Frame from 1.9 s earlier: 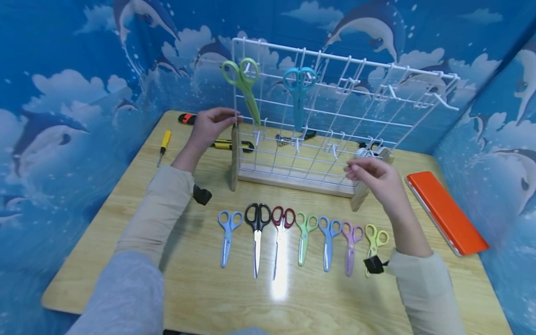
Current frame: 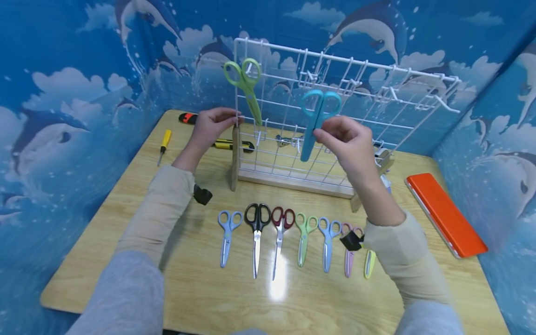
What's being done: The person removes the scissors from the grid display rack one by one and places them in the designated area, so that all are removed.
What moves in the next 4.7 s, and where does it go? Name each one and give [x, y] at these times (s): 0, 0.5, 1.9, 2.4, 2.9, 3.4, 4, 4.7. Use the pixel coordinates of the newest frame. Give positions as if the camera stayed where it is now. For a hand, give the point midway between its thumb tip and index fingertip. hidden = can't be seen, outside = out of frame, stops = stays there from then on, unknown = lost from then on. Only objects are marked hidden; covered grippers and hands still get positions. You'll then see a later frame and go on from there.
teal safety scissors: [316, 121] [360, 176] [402, 253] [399, 254] stops
large light green safety scissors: [248, 89] [248, 89] [248, 89] [248, 89] [248, 89] [248, 89] [248, 90] [234, 98]
right hand: [316, 130] [362, 183] [405, 254] [407, 241] [349, 190] [280, 120] [250, 95] [235, 106]

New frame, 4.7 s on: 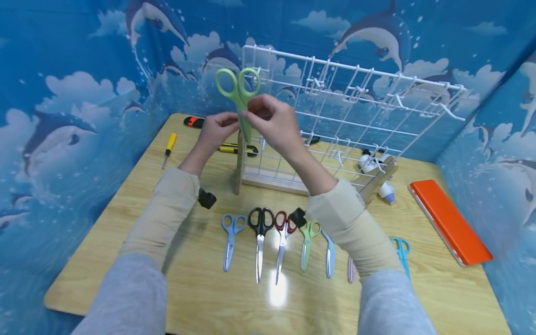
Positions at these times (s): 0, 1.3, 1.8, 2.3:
large light green safety scissors: [241, 102] [414, 239] [429, 259] hidden
right hand: [242, 110] [415, 240] [431, 260] unknown

